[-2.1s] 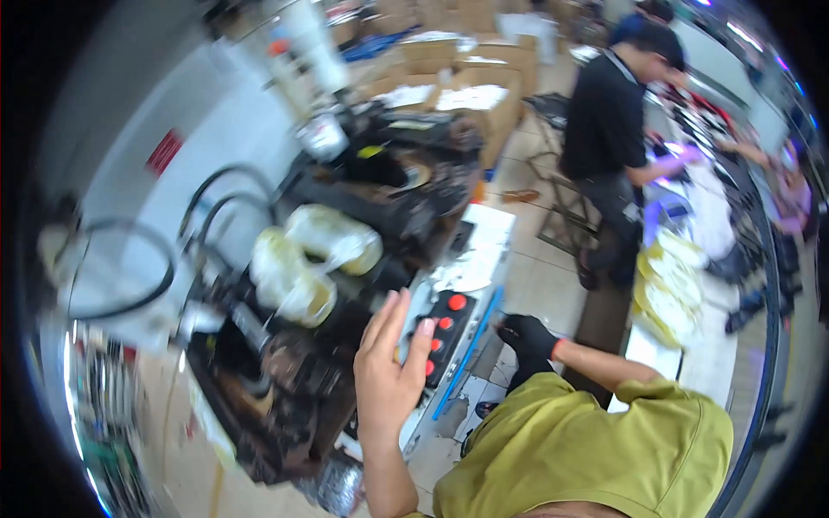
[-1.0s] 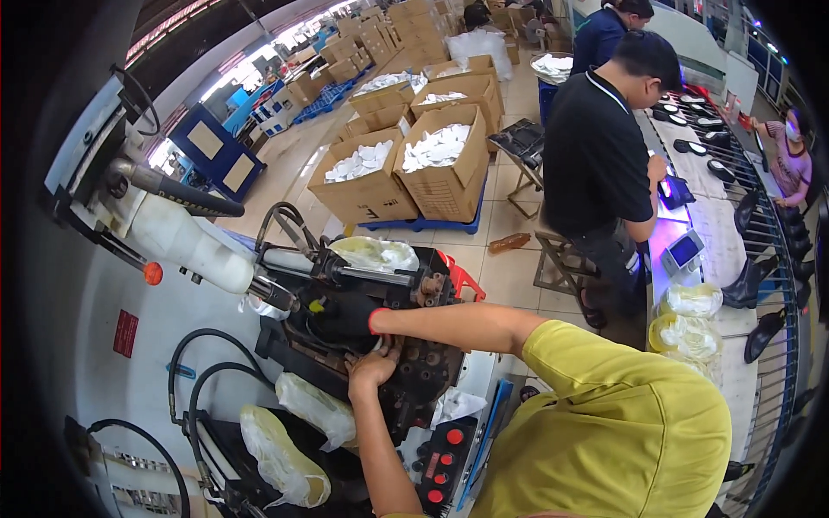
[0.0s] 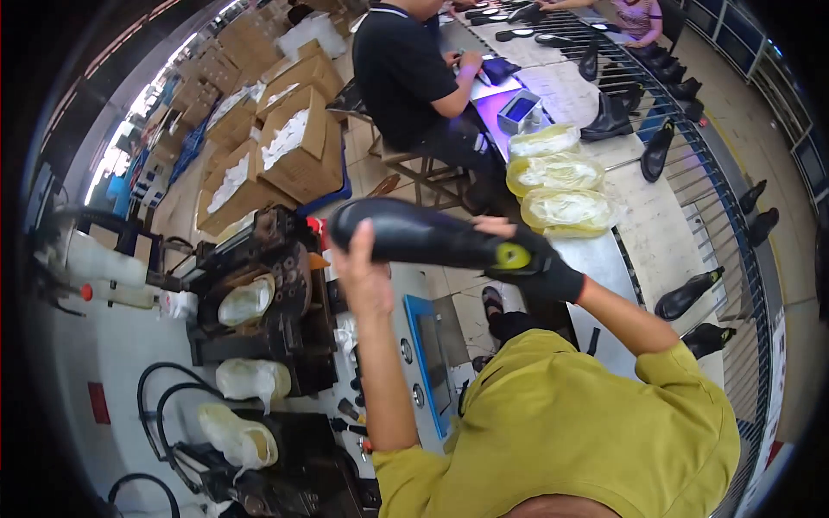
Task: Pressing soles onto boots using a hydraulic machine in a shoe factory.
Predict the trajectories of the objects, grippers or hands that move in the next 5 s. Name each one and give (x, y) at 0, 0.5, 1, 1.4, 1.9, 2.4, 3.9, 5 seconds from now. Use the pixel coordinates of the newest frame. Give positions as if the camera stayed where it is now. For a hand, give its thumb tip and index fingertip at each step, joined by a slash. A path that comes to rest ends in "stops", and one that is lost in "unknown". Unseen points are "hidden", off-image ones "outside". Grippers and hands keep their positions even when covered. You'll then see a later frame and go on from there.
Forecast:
black ankle boot: (427, 237) (625, 228) (689, 269) (672, 264) stops
black ankle boot: (657, 152) (657, 152) (657, 152) (657, 152) (653, 160) (646, 158) (227, 291) (224, 307)
left hand: (364, 227)/(348, 212) (614, 259)/(612, 216) (541, 253)/(543, 243) (469, 273)/(465, 273) (457, 284)/(450, 284) (469, 280)/(470, 281) (414, 345)/(395, 343) (397, 343)/(378, 348)
right hand: (491, 270)/(483, 230) (628, 228)/(615, 217) (692, 257)/(701, 266) (692, 190)/(708, 190) (658, 131)/(666, 137) (655, 143)/(658, 137) (220, 284)/(218, 275) (238, 311)/(230, 299)

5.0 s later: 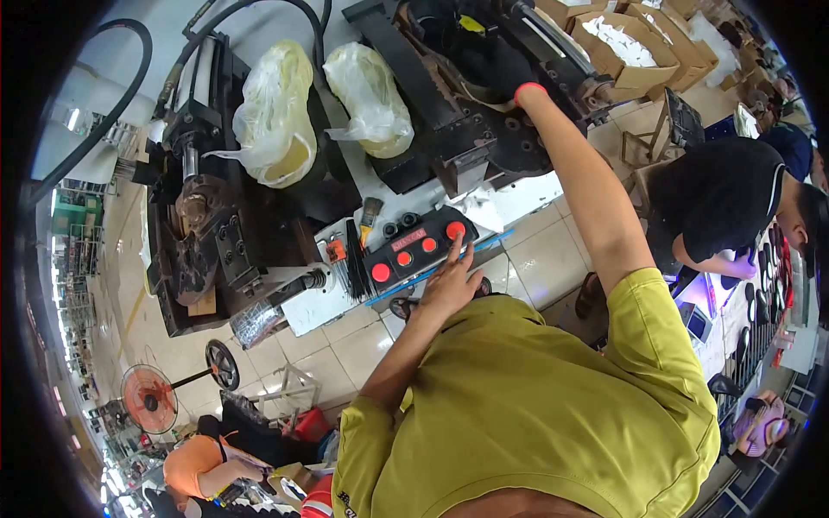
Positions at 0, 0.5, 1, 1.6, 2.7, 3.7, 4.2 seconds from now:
black ankle boot: (464, 39) (468, 36) (486, 20) stops
left hand: (482, 272)/(468, 245) (489, 280)/(479, 256) (470, 300)/(467, 278) (429, 315)/(437, 296) (429, 318)/(431, 313) (442, 318)/(436, 316) (438, 314)/(432, 309)
right hand: (464, 59)/(472, 42) (464, 50)/(473, 39) (470, 23)/(480, 12) (615, 233)/(608, 243) (561, 398)/(548, 401) (558, 372)/(550, 382) (571, 366)/(560, 377)

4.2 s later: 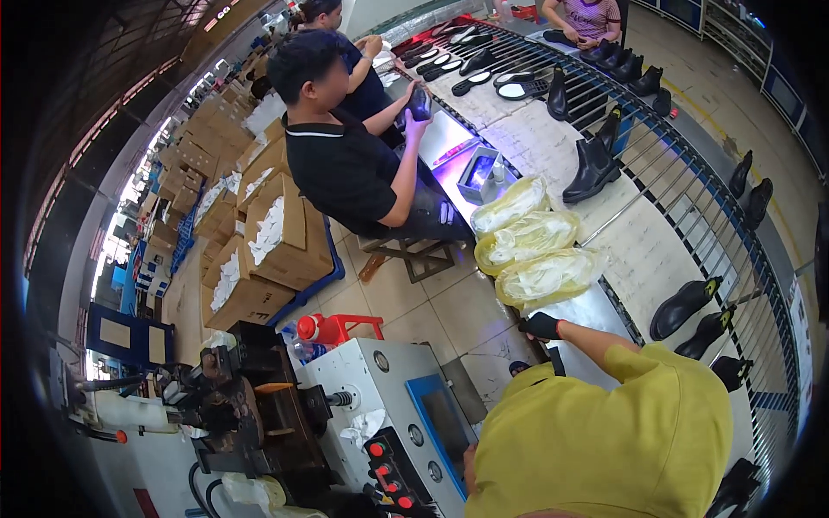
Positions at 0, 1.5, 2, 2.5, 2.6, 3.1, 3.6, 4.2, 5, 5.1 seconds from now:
black ankle boot: hidden outside outside outside outside outside outside (636, 295) (677, 288) (677, 288)
black ankle boot: (591, 171) (591, 171) (591, 171) (591, 171) (591, 171) (591, 171) (591, 171) (591, 171) (591, 171) (627, 164)
left hand: (476, 446)/(475, 448) outside outside outside outside outside outside (542, 398)/(546, 367) (487, 393)/(483, 386) (499, 382)/(496, 373)
right hand: (520, 330)/(532, 338) outside outside outside outside outside (401, 504)/(370, 491) (642, 279)/(642, 271) (568, 209)/(567, 219) (594, 181)/(593, 189)

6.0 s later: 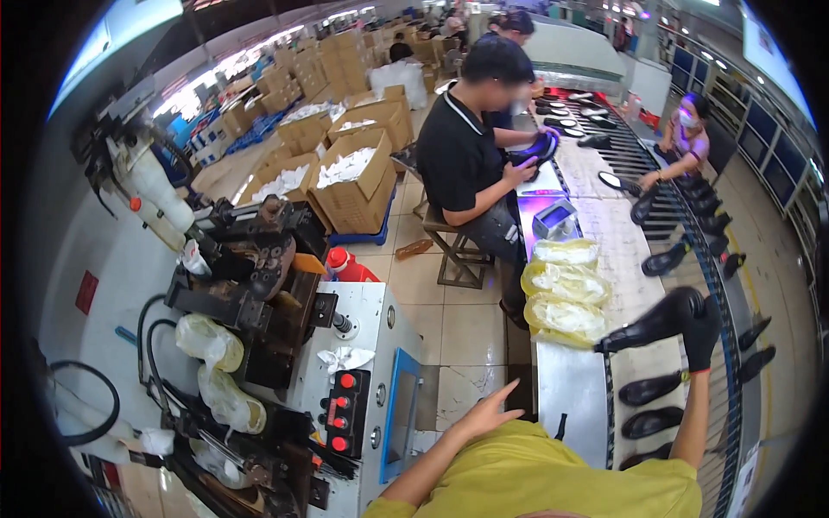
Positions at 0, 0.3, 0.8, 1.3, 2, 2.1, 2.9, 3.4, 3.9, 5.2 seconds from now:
black ankle boot: hidden hidden (235, 300) (235, 300) (235, 300) (235, 300) (235, 300) (235, 300) (235, 300) (260, 264)
black ankle boot: (658, 321) (545, 366) outside (201, 474) (208, 468) (210, 471) (202, 465) (189, 478) (171, 462) (171, 462)
left hand: (521, 413)/(516, 380) (511, 417)/(495, 369) outside (204, 472)/(200, 480) (214, 464)/(217, 475) (218, 468)/(218, 478) (214, 460)/(217, 474) (189, 476)/(196, 493) (271, 384)/(251, 363) (293, 282)/(275, 285)
right hand: (686, 303)/(697, 298) (602, 299)/(591, 297) (358, 336)/(354, 344) (310, 349)/(309, 355) (322, 434)/(314, 432) (323, 454)/(314, 451) (353, 456)/(356, 452) (373, 447)/(374, 446) (344, 366)/(338, 363) (262, 248)/(264, 250)

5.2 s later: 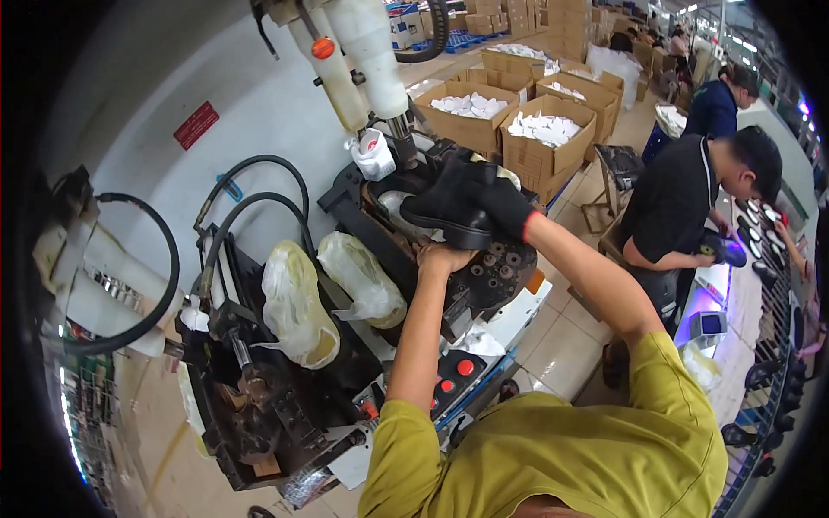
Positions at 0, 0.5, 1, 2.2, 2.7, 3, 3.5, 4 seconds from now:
black ankle boot: (453, 205) (573, 315) (688, 416) (692, 421) (664, 509) outside outside hidden
left hand: (475, 242)/(447, 226) (546, 261)/(537, 236) (689, 381)/(689, 347) (694, 423)/(712, 380) (636, 447)/(653, 435) (574, 387)/(571, 380) (547, 380)/(540, 372) (561, 391)/(555, 386)
right hand: (468, 192)/(466, 192) (594, 370)/(615, 336) (609, 448)/(624, 426) (681, 435)/(673, 418) (668, 507)/outside outside (740, 437)/(739, 442) (743, 443)/(745, 444)

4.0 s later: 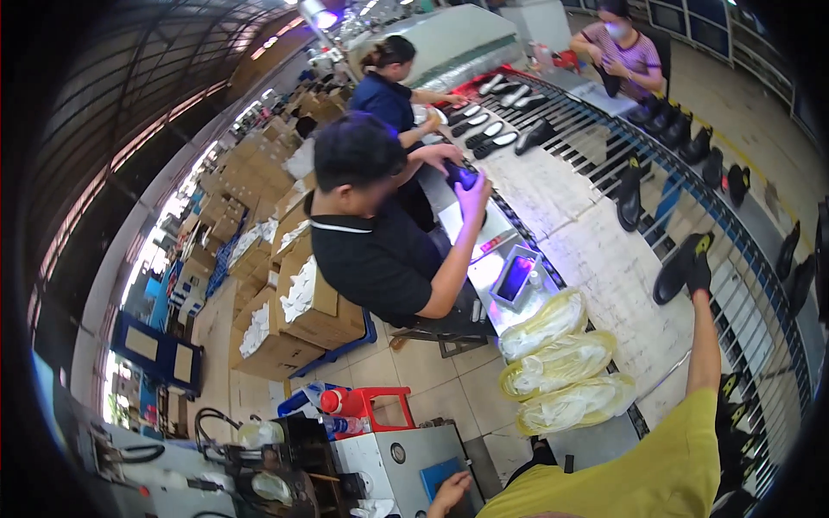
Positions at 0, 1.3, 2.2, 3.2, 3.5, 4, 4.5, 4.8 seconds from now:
black ankle boot: (680, 268) outside (307, 458) (266, 487) (271, 485) (272, 486) (282, 481) (280, 480)
left hand: (476, 469)/(476, 464) outside/(322, 517) (333, 456)/(335, 453) outside outside outside outside outside
right hand: (710, 246)/(715, 237) (369, 503)/(360, 488) (313, 437)/(307, 427) (258, 490)/(253, 476) (273, 493)/(269, 477) (272, 494)/(274, 483) (284, 469)/(284, 465) (279, 466)/(278, 465)

